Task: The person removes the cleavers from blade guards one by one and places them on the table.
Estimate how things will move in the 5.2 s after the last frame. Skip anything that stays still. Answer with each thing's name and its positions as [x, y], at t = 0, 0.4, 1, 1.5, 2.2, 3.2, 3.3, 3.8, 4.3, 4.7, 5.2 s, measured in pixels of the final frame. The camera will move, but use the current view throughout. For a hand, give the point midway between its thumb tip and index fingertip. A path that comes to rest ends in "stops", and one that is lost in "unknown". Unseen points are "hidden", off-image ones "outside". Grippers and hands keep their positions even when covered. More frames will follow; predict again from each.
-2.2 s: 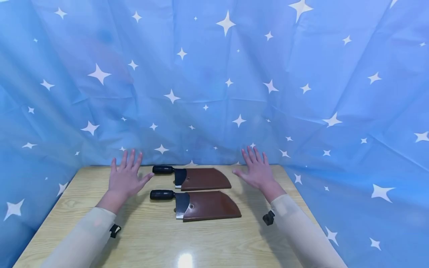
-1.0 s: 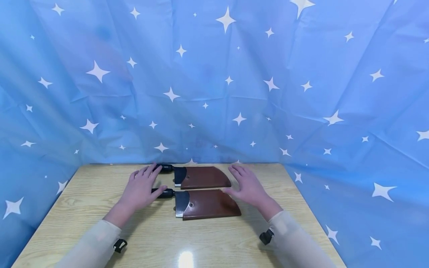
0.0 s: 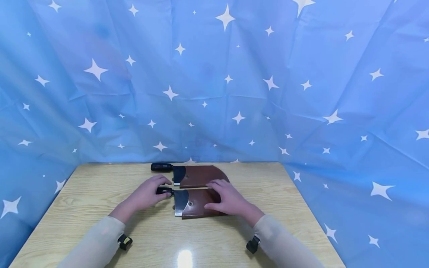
right hand: [211, 196] [204, 201] [199, 204] [199, 204] [201, 199] [199, 199] stops

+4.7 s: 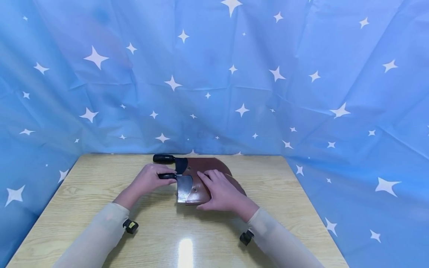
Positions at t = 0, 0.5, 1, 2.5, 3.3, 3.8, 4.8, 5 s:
brown leather blade guard: [208, 190] [208, 189] [209, 189] [212, 187] [215, 188] [217, 187] stops
right hand: [202, 190] [202, 189] [203, 189] [207, 187] [209, 188] [211, 187] stops

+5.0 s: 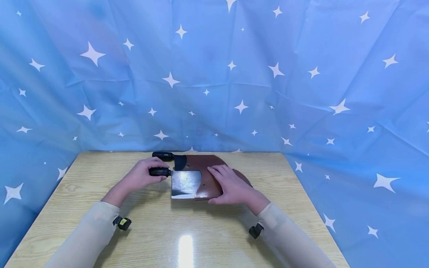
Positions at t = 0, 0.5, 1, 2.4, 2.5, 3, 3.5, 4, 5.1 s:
black-handled steel cleaver: [185, 182] [186, 184] [186, 183] [181, 183] [181, 183] [180, 183] [180, 183] [180, 183] [174, 184]
brown leather blade guard: [219, 185] [219, 186] [219, 186] [221, 186] [221, 185] [222, 186] [222, 186] [223, 186] [228, 186]
left hand: [173, 173] [173, 174] [173, 173] [168, 173] [167, 173] [167, 172] [167, 172] [167, 173] [160, 173]

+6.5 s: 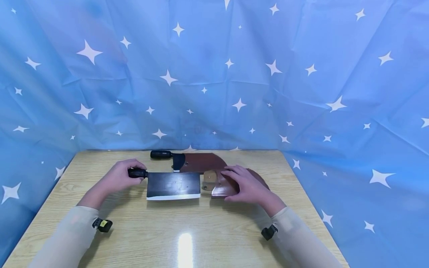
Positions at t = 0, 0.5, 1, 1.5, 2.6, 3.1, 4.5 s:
brown leather blade guard: [236, 185] [235, 189] [233, 192] [232, 192] [232, 192] [225, 192] [225, 192]
left hand: [149, 175] [148, 178] [149, 181] [148, 182] [148, 183] [152, 177] [175, 155]
right hand: [228, 186] [229, 189] [227, 193] [226, 194] [226, 195] [225, 191] [200, 164]

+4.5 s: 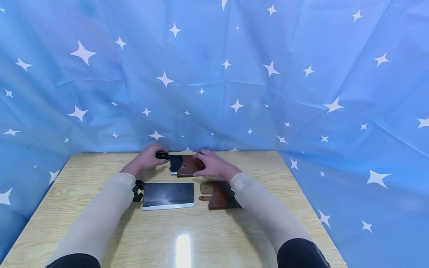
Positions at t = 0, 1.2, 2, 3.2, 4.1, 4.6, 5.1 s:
brown leather blade guard: [196, 165] [197, 166] [199, 162] [202, 160] [203, 159] [208, 156] [208, 158]
left hand: [172, 157] [173, 156] [173, 154] [173, 150] [174, 149] [167, 146] [166, 147]

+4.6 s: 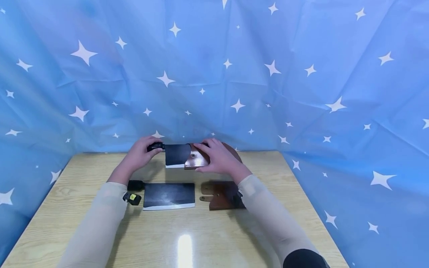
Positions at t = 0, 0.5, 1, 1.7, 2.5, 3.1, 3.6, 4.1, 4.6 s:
black-handled steel cleaver: [177, 155] [177, 157] [176, 158] [174, 159] [172, 158] [171, 159] [170, 160] stops
brown leather blade guard: [208, 156] [209, 158] [211, 160] [213, 160] [214, 160] [216, 161] [218, 162] [220, 162] [223, 162]
left hand: [168, 146] [167, 147] [166, 148] [163, 148] [161, 148] [159, 150] [159, 151] stops
right hand: [200, 158] [201, 160] [203, 162] [205, 162] [207, 162] [208, 163] [210, 163] [211, 163] [214, 163]

